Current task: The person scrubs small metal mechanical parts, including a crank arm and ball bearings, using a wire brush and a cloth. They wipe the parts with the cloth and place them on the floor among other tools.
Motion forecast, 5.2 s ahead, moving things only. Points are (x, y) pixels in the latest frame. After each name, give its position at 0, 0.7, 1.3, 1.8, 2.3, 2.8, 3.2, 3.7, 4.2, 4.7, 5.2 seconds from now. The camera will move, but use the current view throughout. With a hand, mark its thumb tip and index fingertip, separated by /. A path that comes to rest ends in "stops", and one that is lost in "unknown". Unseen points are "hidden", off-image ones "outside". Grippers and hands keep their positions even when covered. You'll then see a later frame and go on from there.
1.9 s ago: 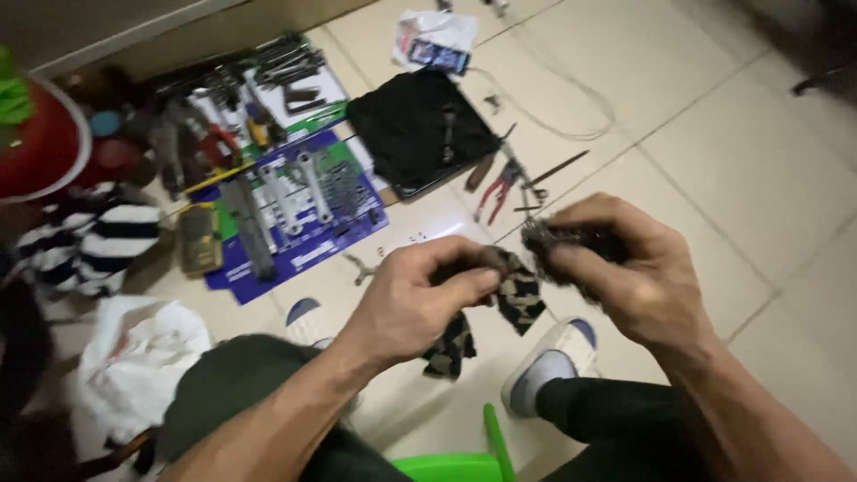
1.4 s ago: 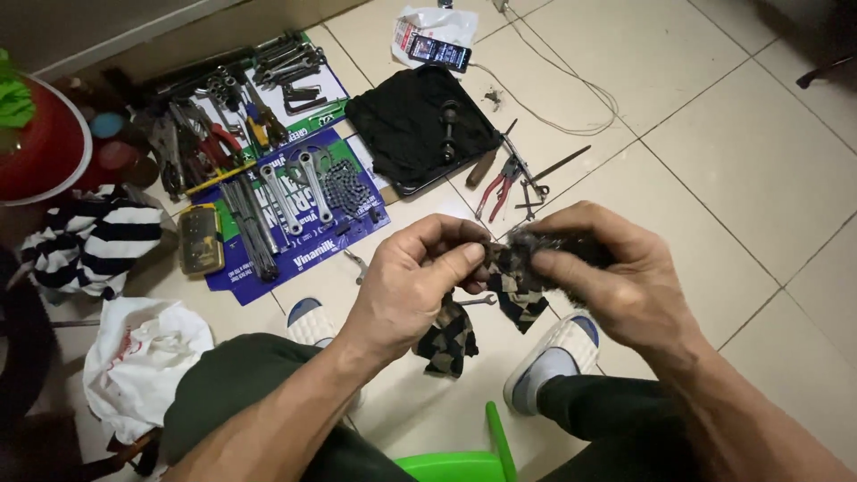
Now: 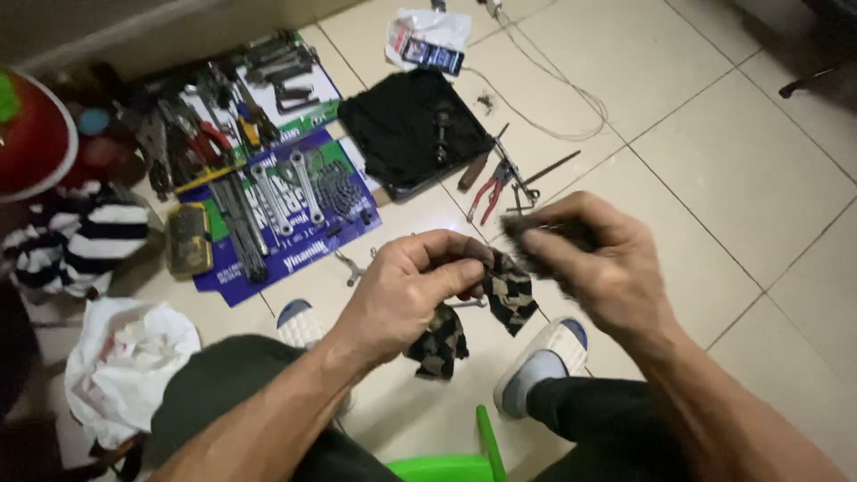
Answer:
steel wool pad: (546, 238) (535, 255) (530, 271) (554, 255) (538, 255) (529, 261) (557, 252) (555, 253) (570, 251) (547, 263) (540, 266)
left hand: (473, 273)/(494, 263) (483, 263)/(498, 242) (472, 255)/(484, 239) (476, 258)/(485, 240) (478, 258)/(483, 240) (474, 262)/(484, 244) (477, 260)/(483, 241) (479, 259)/(463, 231) (480, 262)/(493, 238) (484, 257)/(501, 237) (482, 266)/(488, 226)
right hand: (530, 247)/(526, 225) (517, 268)/(511, 223) (518, 275)/(518, 272) (534, 271)/(530, 240) (523, 262)/(516, 231) (512, 271)/(508, 252) (544, 252)/(541, 223) (538, 262)/(535, 244) (559, 250)/(559, 216) (532, 271)/(522, 246) (517, 271)/(514, 255)

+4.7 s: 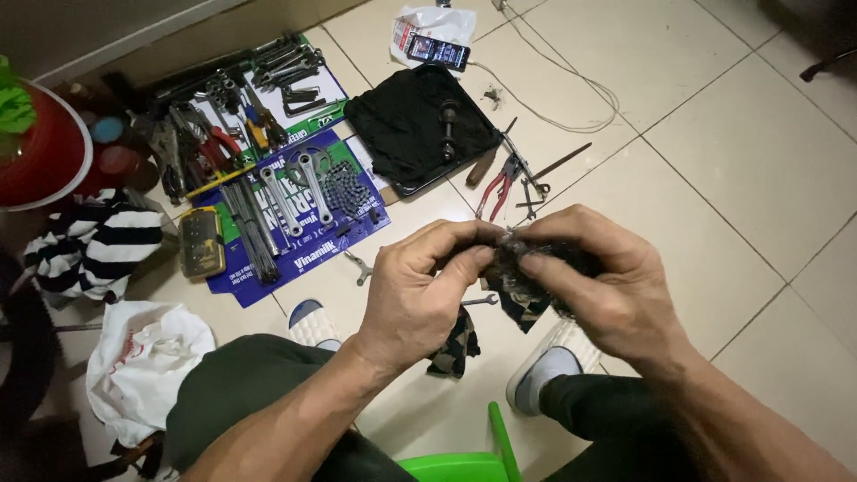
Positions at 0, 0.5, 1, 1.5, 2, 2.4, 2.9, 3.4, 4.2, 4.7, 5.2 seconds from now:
steel wool pad: (548, 261) (540, 264) (565, 248) (545, 262) (547, 259) (550, 274) (566, 248) (545, 262) (538, 258) (559, 242) (548, 271)
tiny metal part: hidden hidden (486, 242) (494, 239) hidden hidden hidden (494, 251) (503, 258) (508, 263) hidden
left hand: (483, 257)/(500, 236) (481, 265)/(487, 225) (474, 255)/(493, 228) (481, 245)/(492, 246) (486, 260)/(497, 252) (489, 271)/(507, 263) (484, 270)/(499, 266) (478, 254)/(489, 252) (482, 257)/(499, 241) (495, 265)/(514, 262) (489, 258)/(509, 257)
right hand: (532, 270)/(521, 244) (517, 270)/(514, 253) (549, 244)/(545, 216) (532, 266)/(525, 236) (533, 266)/(531, 242) (527, 282)/(522, 263) (547, 245)/(544, 220) (533, 255)/(524, 231) (521, 260)/(516, 240) (542, 245)/(539, 228) (523, 276)/(523, 264)

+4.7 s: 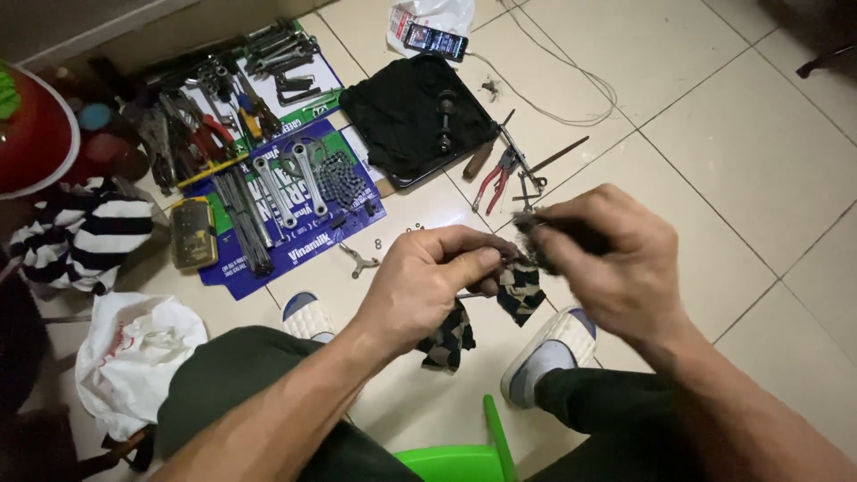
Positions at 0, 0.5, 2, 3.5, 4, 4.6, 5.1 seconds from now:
steel wool pad: (557, 236) (546, 265) (536, 262) (534, 237) (525, 251) (547, 248) (531, 239)
tiny metal part: (506, 257) hidden hidden (481, 234) (481, 236) stops
left hand: (493, 259)/(512, 256) (487, 252)/(507, 251) (481, 253)/(496, 252) (470, 238)/(486, 244) (476, 256)/(488, 263) (469, 242)/(485, 238) (490, 272)/(498, 270)
right hand: (540, 239)/(537, 222) (521, 270)/(521, 258) (517, 259)/(523, 256) (516, 236)/(515, 214) (502, 257)/(499, 238) (529, 243)/(524, 211) (507, 248)/(509, 226)

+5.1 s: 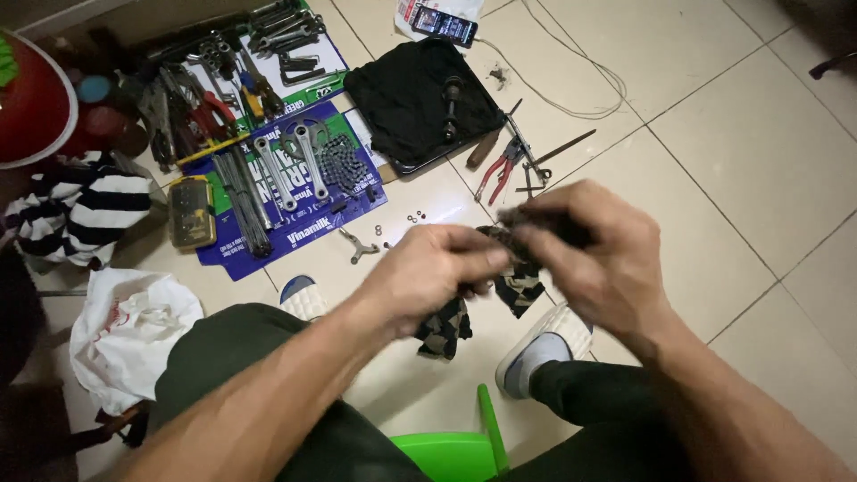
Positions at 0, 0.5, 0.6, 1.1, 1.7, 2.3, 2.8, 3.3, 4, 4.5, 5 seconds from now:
steel wool pad: (545, 229) (561, 232) (569, 238) (542, 246) (546, 238) (531, 247) (546, 243) (543, 248) (538, 242) stops
left hand: (500, 262)/(507, 260) (484, 236)/(500, 244) (481, 236)/(496, 239) (487, 238)/(501, 226) (490, 256)/(500, 246) (489, 251)/(500, 248) (488, 235)/(497, 222) (492, 232)/(501, 222) (488, 228)/(498, 219) (487, 241)/(497, 234) (479, 228)/(497, 219)
right hand: (520, 238)/(523, 215) (538, 222)/(543, 191) (548, 226)/(550, 198) (529, 241)/(529, 209) (528, 222)/(529, 208) (516, 232)/(516, 218) (536, 230)/(534, 204) (532, 242)/(533, 215) (523, 257)/(522, 246) (519, 250)/(513, 231) (526, 237)/(518, 211)

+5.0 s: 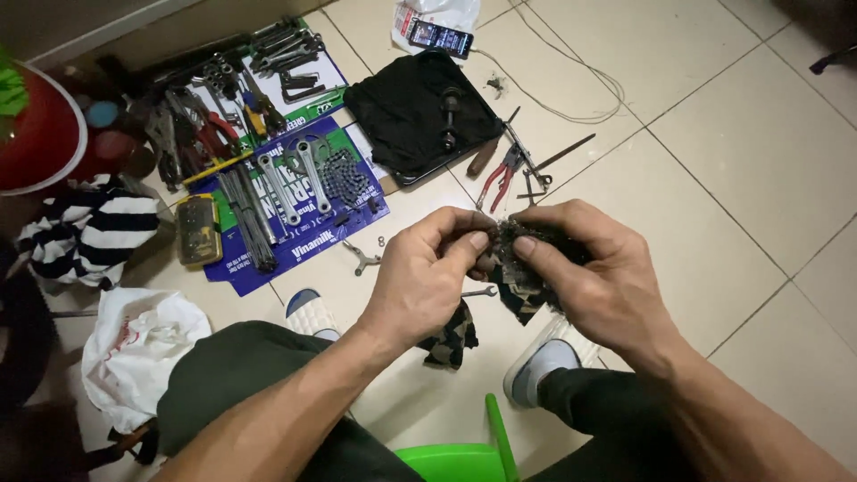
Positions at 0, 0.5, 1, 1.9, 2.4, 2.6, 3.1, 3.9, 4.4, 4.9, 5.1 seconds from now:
steel wool pad: (536, 254) (556, 256) (553, 259) (524, 289) (492, 250) (469, 263) (469, 263) (469, 263) hidden hidden hidden
black and tan striped rag: (449, 336) (449, 336) (449, 336) (449, 336) (449, 336) (449, 336) (461, 327) (573, 363) (543, 373) (531, 352) (527, 329)
left hand: (477, 242)/(495, 232) (474, 242)/(490, 234) (478, 255)/(492, 250) (411, 193)/(433, 187) (398, 198)/(416, 186) (403, 190)/(418, 175) (447, 200)/(458, 198) (484, 314)/(499, 292) (535, 389)/(549, 377) (501, 291)/(517, 280) (506, 281)/(521, 271)
right hand: (523, 250)/(515, 224) (536, 260)/(529, 244) (528, 264)/(526, 242) (509, 288)/(517, 281) (489, 264)/(503, 264) (469, 336)/(490, 330) (488, 321)/(482, 323) (628, 420)/(616, 242) (543, 405)/(560, 263) (614, 359)/(587, 301) (581, 348)/(549, 317)

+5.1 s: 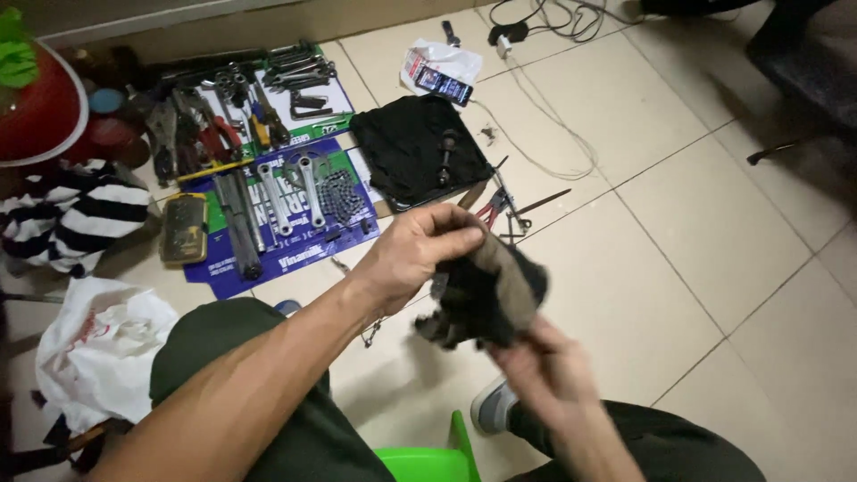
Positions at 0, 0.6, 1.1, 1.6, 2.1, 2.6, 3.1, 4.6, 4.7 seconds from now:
black and tan striped rag: (487, 288) (509, 293) (543, 299) (549, 299) (557, 302) (561, 295) (550, 310) (509, 285) (513, 287)
left hand: (474, 240)/(486, 235) (496, 262)/(508, 252) (521, 280)/(528, 271) (517, 277)/(521, 267) (514, 277)/(517, 268) (499, 295)/(506, 292) (500, 299)/(509, 305) (502, 285)/(501, 299) (504, 285)/(504, 302)
right hand: (530, 319)/(507, 297) (542, 300)/(519, 282) (540, 299)/(530, 290) (533, 306)/(524, 283) (538, 297)/(530, 275) (520, 298)/(516, 281) (534, 302)/(521, 297) (536, 327)/(524, 291) (539, 328)/(525, 284)

